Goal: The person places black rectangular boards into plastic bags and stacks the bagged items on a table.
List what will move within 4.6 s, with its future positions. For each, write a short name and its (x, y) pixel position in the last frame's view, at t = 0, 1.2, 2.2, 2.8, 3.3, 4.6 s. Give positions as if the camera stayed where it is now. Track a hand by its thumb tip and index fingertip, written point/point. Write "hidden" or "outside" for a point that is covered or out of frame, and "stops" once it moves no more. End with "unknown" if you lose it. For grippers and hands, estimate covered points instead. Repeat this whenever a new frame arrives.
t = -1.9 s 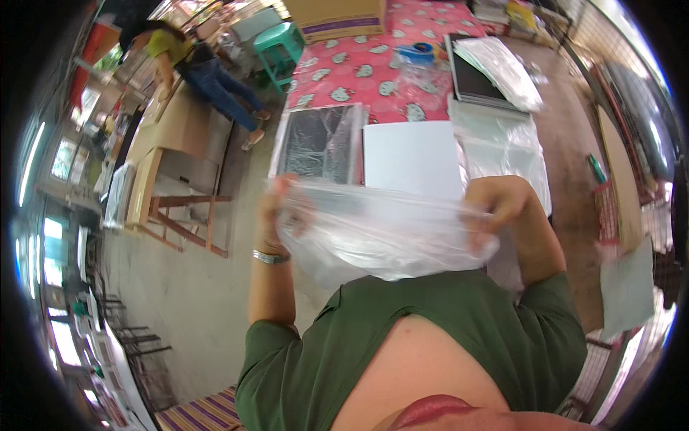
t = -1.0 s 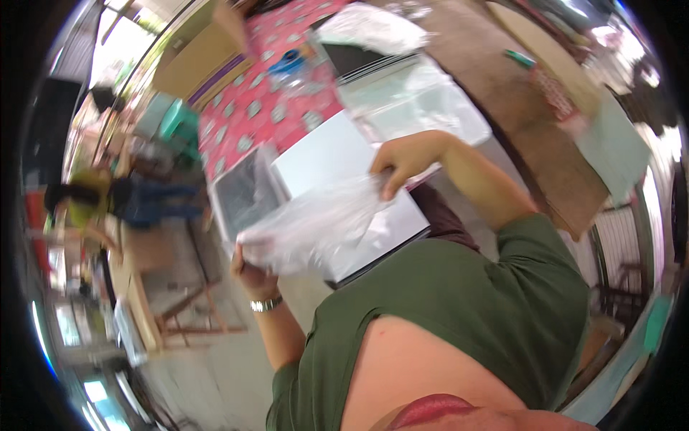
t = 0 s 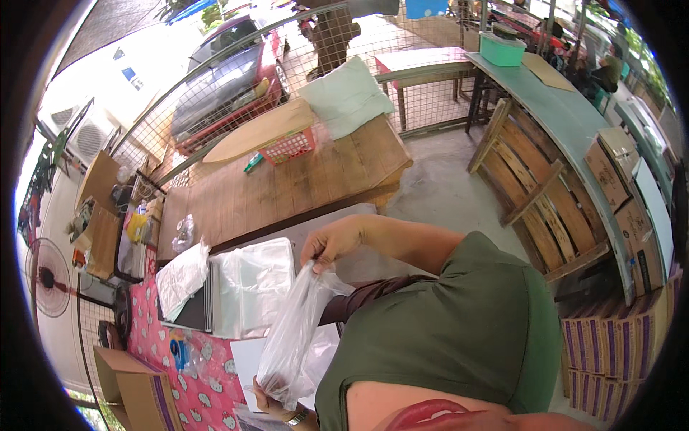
clear plastic bag: (299, 334) (301, 376) (201, 402) (301, 397) (280, 391) outside
white-faced rectangular board: (264, 366) (264, 366) (254, 387) (307, 396) (285, 388) outside
left hand: (249, 390)/(254, 372) (267, 414)/(271, 409) outside outside (316, 419)/(319, 418) outside
right hand: (318, 275)/(313, 281) (246, 336)/(240, 336) (180, 352)/(184, 353) (278, 352)/(263, 355) (305, 318)/(302, 321) (326, 413)/(327, 412)

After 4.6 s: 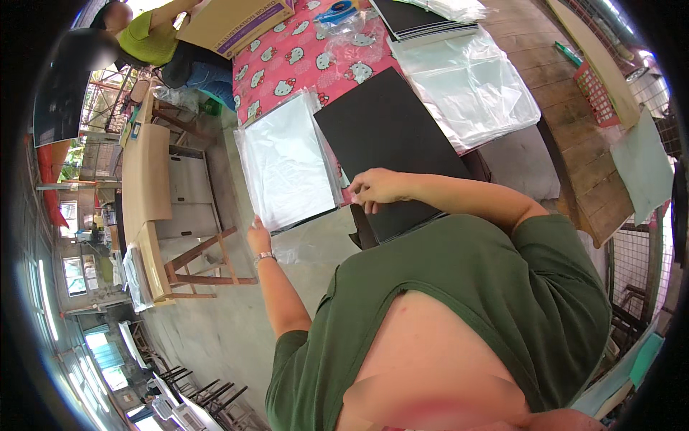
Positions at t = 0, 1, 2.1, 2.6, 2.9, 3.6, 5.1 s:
clear plastic bag: hidden (410, 160) (397, 109) (361, 93) (360, 97) (321, 28) (365, 118)
black rectangular board: (390, 145) (390, 145) (390, 145) (390, 145) (399, 160) (365, 111) (377, 128)
left hand: (260, 220)/(253, 227) (353, 165)/(349, 149) (308, 162)/(327, 157) (307, 123)/(308, 126) (319, 118)/(322, 122) (233, 95)/(246, 103) (329, 199)/(335, 192)
right hand: (356, 200)/(356, 197) (369, 106)/(368, 118) (411, 79)/(403, 72) (395, 72)/(386, 66) (394, 76)/(391, 72) outside (438, 138)/(440, 127)

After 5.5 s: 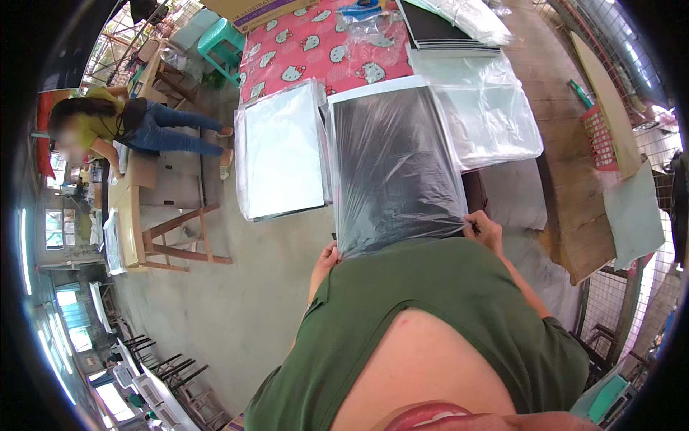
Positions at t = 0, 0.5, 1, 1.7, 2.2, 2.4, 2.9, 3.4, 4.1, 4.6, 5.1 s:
clear plastic bag: (395, 167) (289, 150) (284, 145) (324, 154) (324, 154) (324, 154) (324, 154) (324, 154) hidden hidden hidden
black rectangular board: (395, 170) (291, 152) (284, 145) (320, 153) (320, 153) (320, 153) (320, 153) (320, 153) hidden hidden hidden
clear plastic bag: hidden hidden (486, 117) (477, 111) (481, 101) (494, 114) (519, 203) (548, 234) (559, 254) (560, 259) (578, 287)
left hand: (334, 248)/(339, 244) (249, 213)/(255, 214) (243, 207)/(248, 207) (343, 148)/(344, 144) (472, 146)/(473, 124) (485, 157)/(483, 151) (530, 158)/(520, 168) (558, 170)/(541, 182) (564, 220)/(571, 216) (578, 221)/(583, 216) (584, 207)/(585, 202)
right hand: (467, 225)/(468, 218) (349, 194)/(347, 191) (472, 157)/(473, 149) (467, 138)/(473, 137) (481, 133)/(484, 131) (500, 146)/(499, 138) (550, 197)/(554, 187) (586, 229)/(590, 219) (586, 258)/(585, 252) (546, 281)/(547, 272) (589, 328)/(590, 316)

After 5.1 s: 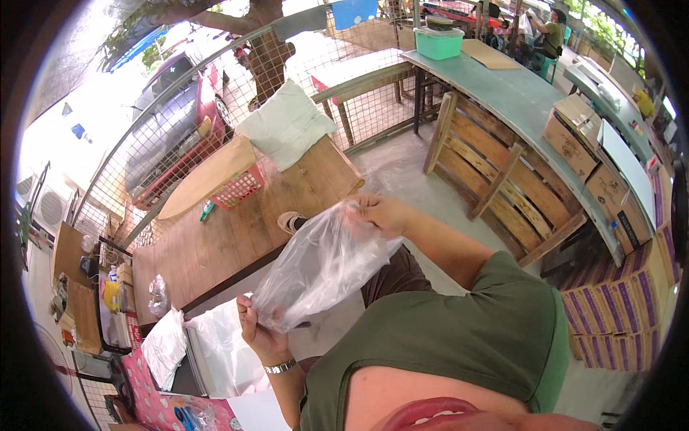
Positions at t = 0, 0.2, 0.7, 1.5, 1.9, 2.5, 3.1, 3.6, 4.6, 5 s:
clear plastic bag: (321, 264) (303, 287) (323, 267) (324, 270) (349, 249) (309, 294) (310, 296) (329, 287) (274, 387) (251, 424)
left hand: (248, 311)/(245, 305) (223, 315)/(220, 299) (256, 302)/(253, 287) (249, 309)/(253, 288) (303, 313)/(307, 304) (227, 326)/(243, 304) (232, 338)/(242, 318) (246, 327)/(258, 310) outside outside
right hand: (353, 220)/(343, 224) (360, 260)/(354, 259) (350, 235)/(345, 232) (374, 236)/(369, 230) (379, 186)/(369, 178) (370, 259)/(362, 257) (372, 247)/(355, 244) (384, 230)/(358, 220) (257, 349)/(244, 347) (228, 393)/(224, 391)

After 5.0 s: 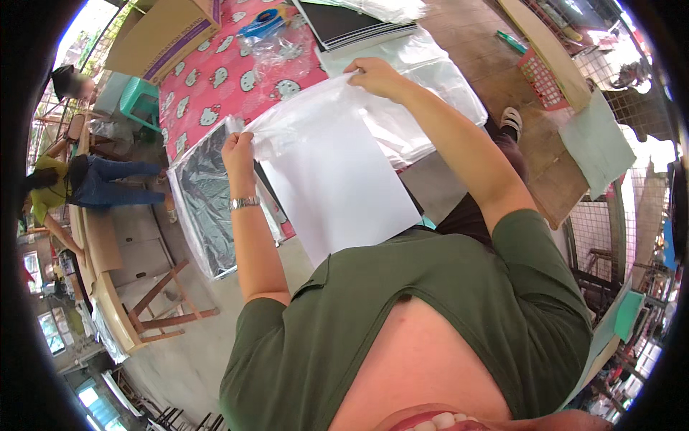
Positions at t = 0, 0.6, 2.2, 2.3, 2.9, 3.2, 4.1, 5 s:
clear plastic bag: (307, 113) (287, 120) (285, 163) (291, 160) (349, 222) (321, 168) (338, 172) (218, 202)
white-faced rectangular board: (336, 178) (334, 171) (319, 175) (322, 172) (344, 213) (323, 167) (340, 169) (218, 202)
left hand: (248, 136)/(249, 140) (249, 138)/(248, 141) (207, 236)/(218, 218) (206, 235)/(218, 216) (246, 241)/(256, 233) (292, 229)/(294, 230) (315, 257)/(317, 260) (204, 275)/(203, 278)
right hand: (353, 83)/(350, 74) (329, 84)/(334, 83) (421, 133)/(400, 126) (419, 134)/(399, 127) (421, 156)/(402, 151) (421, 163)/(410, 160) (422, 210)/(430, 209) (406, 152)/(406, 143)

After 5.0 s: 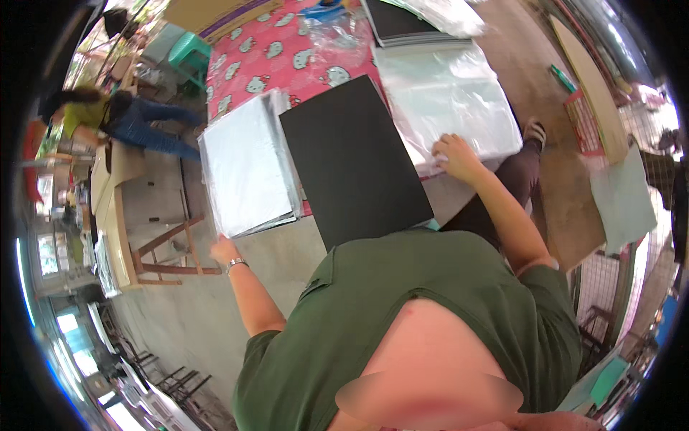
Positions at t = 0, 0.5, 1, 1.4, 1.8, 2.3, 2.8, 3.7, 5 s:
clear plastic bag: (452, 113) (448, 114) (450, 106) (460, 180) (485, 191) (495, 203) (501, 210) (473, 160) (337, 96)
black rectangular board: (355, 164) (355, 161) (362, 137) stops
left hand: (217, 232)/(215, 235) (308, 173)/(297, 155) (372, 156)/(350, 117) (420, 134)/(421, 127) (451, 159)/(454, 147) (426, 106)/(437, 100) (429, 163)/(438, 155) (372, 162)/(375, 159) (286, 109)/(288, 114)
right hand: (436, 161)/(438, 152) (443, 153)/(446, 148) (441, 129)/(433, 122) (460, 118)/(461, 121) (496, 133)/(490, 137) (552, 251)/(536, 238) (557, 183)/(546, 187) (556, 135)/(544, 131) (377, 79)/(382, 76)

